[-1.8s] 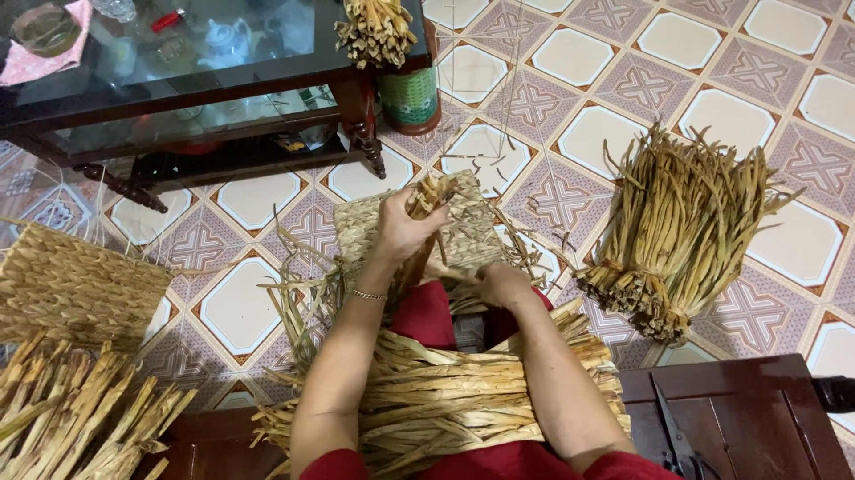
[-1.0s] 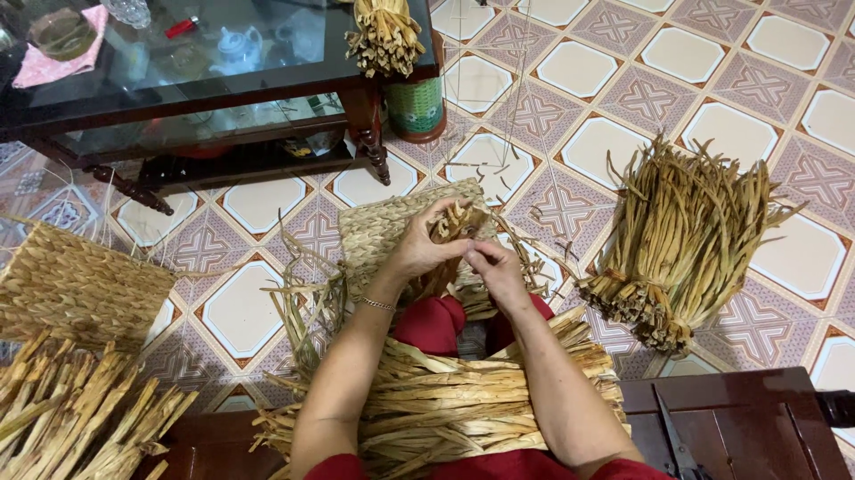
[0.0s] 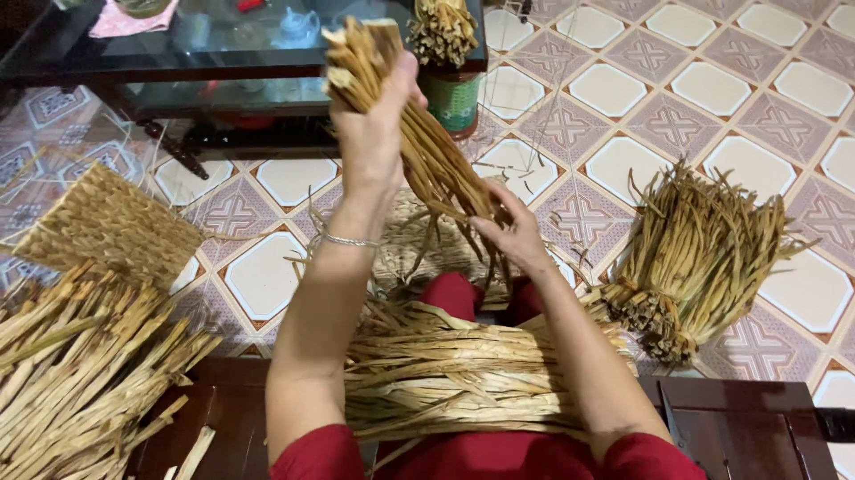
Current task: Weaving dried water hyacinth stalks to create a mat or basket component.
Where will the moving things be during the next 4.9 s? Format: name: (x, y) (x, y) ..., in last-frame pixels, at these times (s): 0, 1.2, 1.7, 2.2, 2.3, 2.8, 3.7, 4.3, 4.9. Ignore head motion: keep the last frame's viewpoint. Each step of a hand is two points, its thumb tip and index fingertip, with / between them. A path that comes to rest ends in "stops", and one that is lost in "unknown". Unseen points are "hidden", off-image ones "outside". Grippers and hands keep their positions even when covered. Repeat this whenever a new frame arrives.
small bundle of dried hyacinth stalks: (417, 144) (373, 145) (368, 148) (379, 172) (378, 174) (362, 167) (312, 165) (430, 235) (424, 206)
left hand: (407, 62)/(404, 60) (275, 63)/(279, 65) (259, 85)/(283, 93) (271, 111)/(282, 103) (281, 114)/(288, 104) (248, 116)/(270, 118) (225, 112)/(220, 114) (452, 180)/(452, 176) (433, 166)/(427, 146)
right hand: (466, 227)/(479, 179) (536, 178)/(518, 166) (493, 224)/(490, 183) (483, 202)/(483, 195) (497, 191)/(496, 193) (559, 190)/(560, 184) (548, 195)/(539, 186) (521, 218)/(509, 246) (475, 289)/(474, 302)

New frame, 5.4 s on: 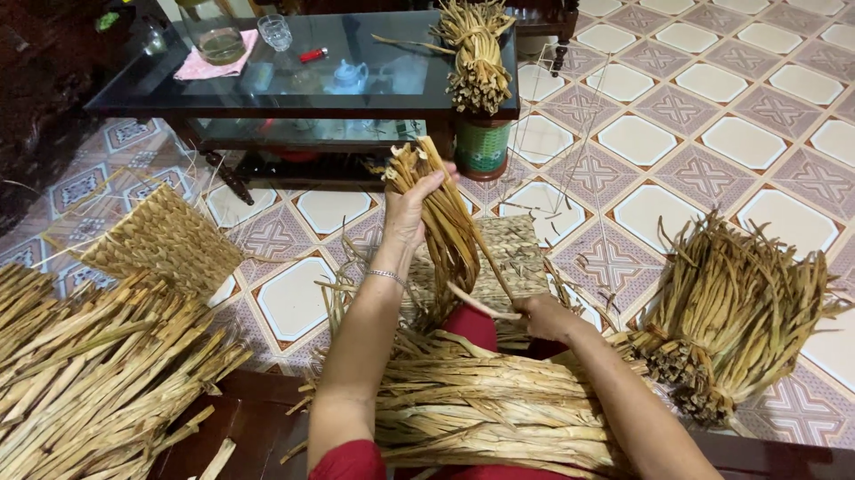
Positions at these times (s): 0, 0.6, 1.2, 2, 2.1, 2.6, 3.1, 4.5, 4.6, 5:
small bundle of dried hyacinth stalks: (441, 224) (510, 189) (599, 260) (539, 348) (533, 350) (522, 349) (512, 346) hidden hidden hidden
long single dried hyacinth stalk: hidden hidden hidden hidden hidden hidden hidden (727, 333) (732, 338) (679, 354)
left hand: (441, 172)/(440, 157) (536, 192)/(527, 165) (528, 323)/(536, 244) (544, 404)/(524, 333) (546, 401)/(527, 330) (563, 414)/(586, 302) (547, 403)/(551, 310) (538, 399)/(558, 319) stops
right hand: (514, 323)/(515, 320) (481, 267)/(512, 197) (592, 255)/(591, 243) (658, 365)/(673, 334) (663, 362)/(683, 327) (618, 353)/(628, 331) (628, 348)/(631, 335) (846, 451)/(851, 443) (804, 442)/(817, 431) (741, 339)/(702, 326)

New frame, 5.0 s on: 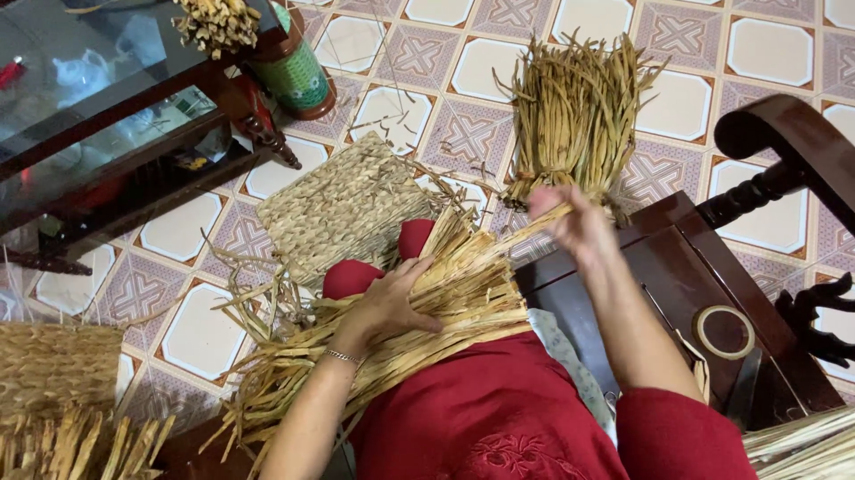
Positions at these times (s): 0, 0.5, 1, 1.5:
long single dried hyacinth stalk: (541, 223) (545, 276) (548, 327) hidden
left hand: (438, 334)/(429, 253) (434, 335)/(415, 242) (445, 287)/(432, 212) (462, 302)/(451, 210)
right hand: (579, 181)/(548, 186) (757, 139)/(742, 140) (543, 316)/(534, 298) (495, 331)/(497, 277)

